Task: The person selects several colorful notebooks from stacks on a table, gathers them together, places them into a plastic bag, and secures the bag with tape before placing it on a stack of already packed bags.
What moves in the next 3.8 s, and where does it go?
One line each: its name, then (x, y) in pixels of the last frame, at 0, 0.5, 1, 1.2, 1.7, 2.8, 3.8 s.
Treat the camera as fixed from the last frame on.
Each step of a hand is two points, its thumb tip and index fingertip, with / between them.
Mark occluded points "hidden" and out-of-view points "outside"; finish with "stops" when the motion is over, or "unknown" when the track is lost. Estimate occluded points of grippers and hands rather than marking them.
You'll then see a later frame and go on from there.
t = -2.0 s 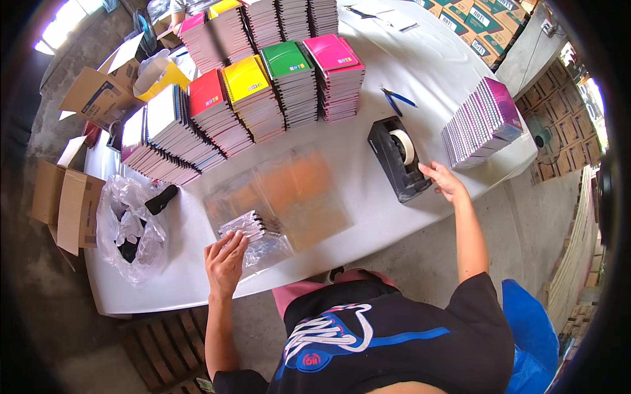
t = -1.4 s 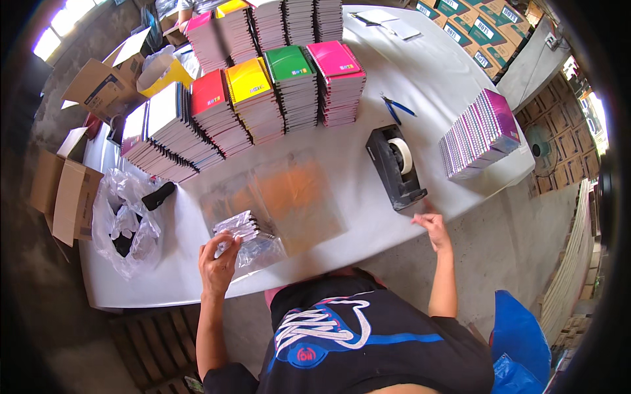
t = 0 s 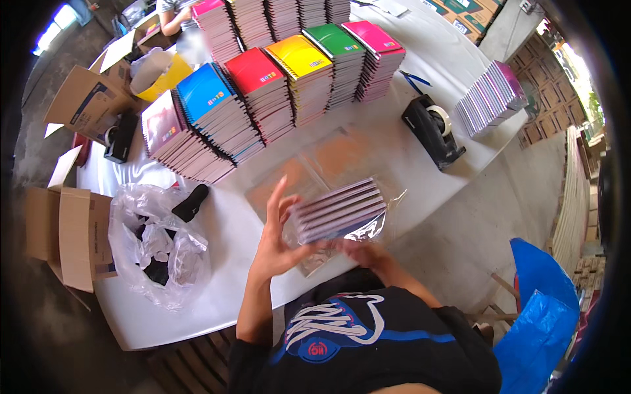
plastic-wrapped pack of notebooks: (340, 212) (322, 229) (323, 225) (321, 224) (322, 218) (315, 224) (321, 214)
left hand: (326, 242)/(297, 185) (336, 257)/(329, 241) (327, 265)/(303, 241) (325, 266)/(306, 237) (313, 257)/(321, 220) (294, 270)/(321, 225) (334, 232)/(328, 219)
right hand: (334, 250)/(328, 219) (350, 236)/(346, 233) (353, 247)/(340, 221) (357, 239)/(332, 228) (338, 206)/(326, 200) (462, 162)/(464, 163) (340, 216)/(333, 203)

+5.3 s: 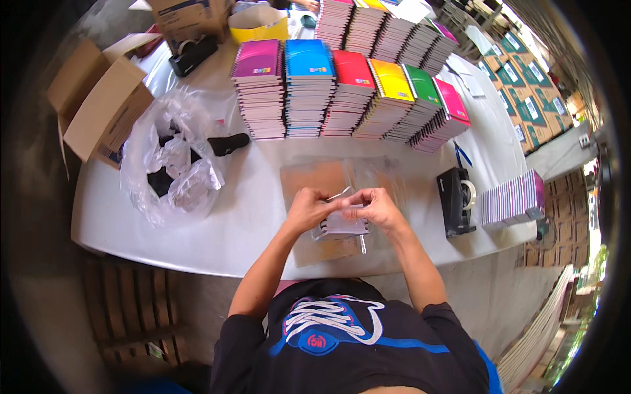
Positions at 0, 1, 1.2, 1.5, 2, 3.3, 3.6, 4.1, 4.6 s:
plastic-wrapped pack of notebooks: (344, 221) (345, 224) (341, 224) (340, 222) (339, 221) (346, 229) (349, 229) (552, 196) (539, 185)
left hand: (346, 209)/(336, 208) (327, 238)/(339, 226) (323, 237)/(335, 229) (325, 234)/(334, 227) (325, 235)/(334, 226) (332, 255)/(346, 222) (352, 254)/(375, 242) (414, 246)/(441, 221) (366, 240)/(378, 205)
right hand: (344, 214)/(345, 201) (368, 262)/(357, 254) (462, 220)/(467, 213) (464, 216)/(458, 225) (474, 227)/(469, 227) (339, 243)/(342, 256) (379, 237)/(363, 236) (557, 211)/(557, 196) (551, 200)/(557, 198)

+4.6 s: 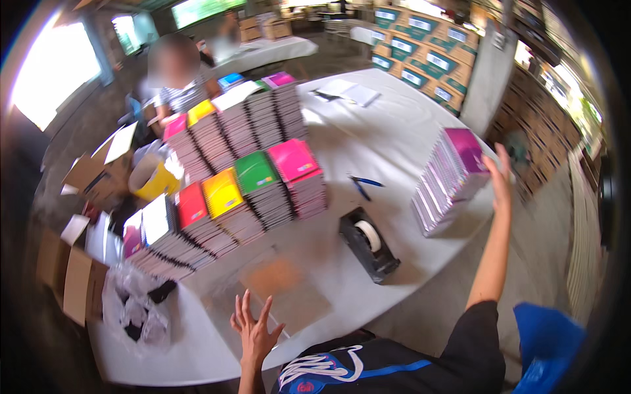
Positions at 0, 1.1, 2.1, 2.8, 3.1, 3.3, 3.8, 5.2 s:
bunch of colorful spiral notebooks: hidden (168, 213) (171, 269) (196, 302) (207, 294) (208, 285) (224, 287) (235, 280)
left hand: (283, 329)/(271, 300) outside (155, 286)/(180, 266) (183, 308)/(197, 276) (184, 289)/(209, 267) (175, 281)/(206, 259) (211, 298)/(220, 274) (214, 282)/(233, 262)
right hand: (490, 156)/(498, 143) (182, 235)/(170, 214) (185, 277)/(170, 271) (214, 200)/(206, 197) (207, 190)/(200, 182) (198, 207)/(188, 197) (258, 201)/(238, 185) (291, 171)/(272, 165)

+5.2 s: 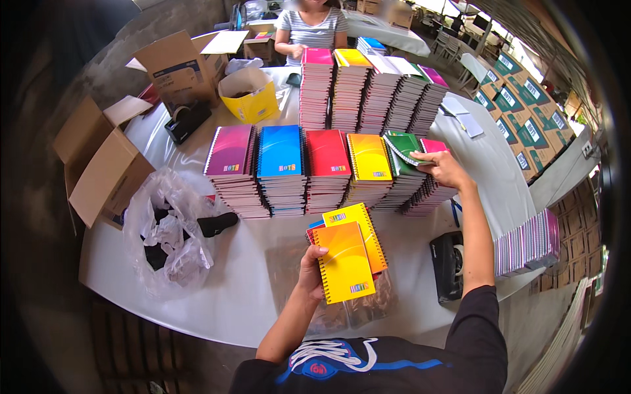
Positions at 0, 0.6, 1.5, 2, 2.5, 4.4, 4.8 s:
bunch of colorful spiral notebooks: (346, 256) (329, 257) (237, 268) (240, 274) (330, 312) (331, 273) (332, 272)
left hand: (322, 251)/(346, 234) (289, 259)/(328, 235) (213, 274)/(235, 252) (216, 279)/(247, 254) (287, 296)/(292, 274) (303, 293)/(282, 280) (305, 293)/(284, 279)
right hand: (423, 168)/(410, 153) (352, 282)/(352, 253) (244, 170)/(236, 150) (270, 283)/(238, 265) (344, 321)/(339, 301) (335, 272)/(334, 265) (337, 272)/(336, 266)

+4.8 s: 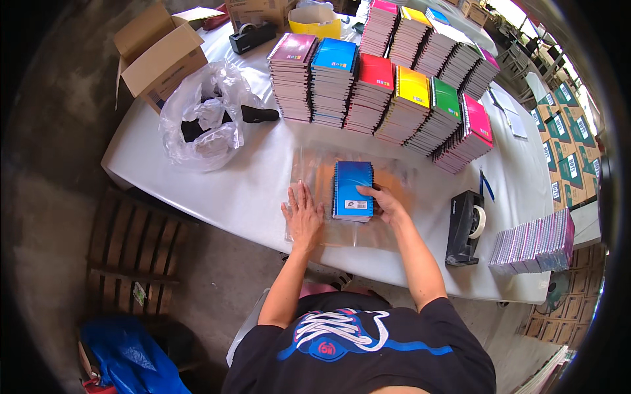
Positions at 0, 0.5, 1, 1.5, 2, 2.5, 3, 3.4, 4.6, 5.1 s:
clear plastic wrapping sheet: (350, 202) (348, 203) (353, 197) (365, 199) (368, 196) (370, 203) (375, 202) (372, 197) (371, 198) (382, 203)
left hand: (321, 205)/(305, 185) (303, 186)/(299, 182) (309, 188)/(294, 163) (339, 216)/(335, 167) (356, 216)/(350, 167) (347, 213)/(349, 184) (350, 215)/(353, 185) (351, 213)/(354, 184) (348, 210)/(379, 181) (348, 211)/(372, 182)
right hand: (359, 188)/(358, 188) (357, 190)/(356, 188) (354, 190)/(354, 187) (349, 190)/(351, 186) (351, 193)/(375, 180) (380, 218)/(400, 213) (389, 224)/(404, 217) (380, 214)/(398, 212) (379, 190)/(374, 198) (417, 215)/(424, 216)

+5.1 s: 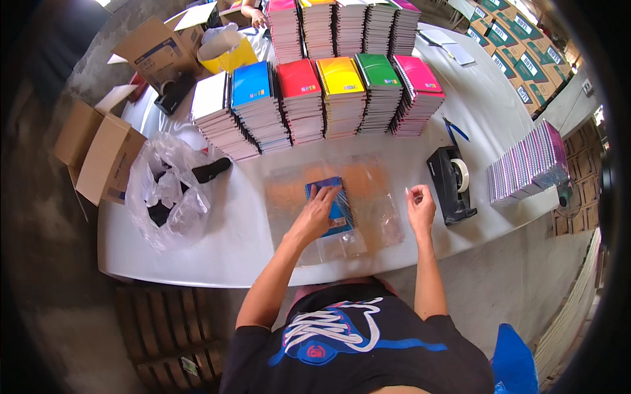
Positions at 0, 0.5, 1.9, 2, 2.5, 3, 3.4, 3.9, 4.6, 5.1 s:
clear plastic wrapping sheet: (355, 207) (332, 217) (348, 216) (347, 216) (345, 216) (337, 217) stops
left hand: (330, 223)/(339, 187) (336, 221)/(336, 191) (362, 230)/(348, 194) (361, 228)/(345, 191) (345, 208)/(339, 193) (336, 213)/(328, 186) stops
right hand: (396, 195)/(404, 191) (359, 213)/(328, 203) (351, 210)/(346, 207) (350, 212)/(344, 206) (350, 208)/(315, 175) (436, 216)/(445, 190) (466, 205)/(462, 212) (474, 217)/(476, 217) (473, 226)/(470, 232) (478, 225)/(472, 231)

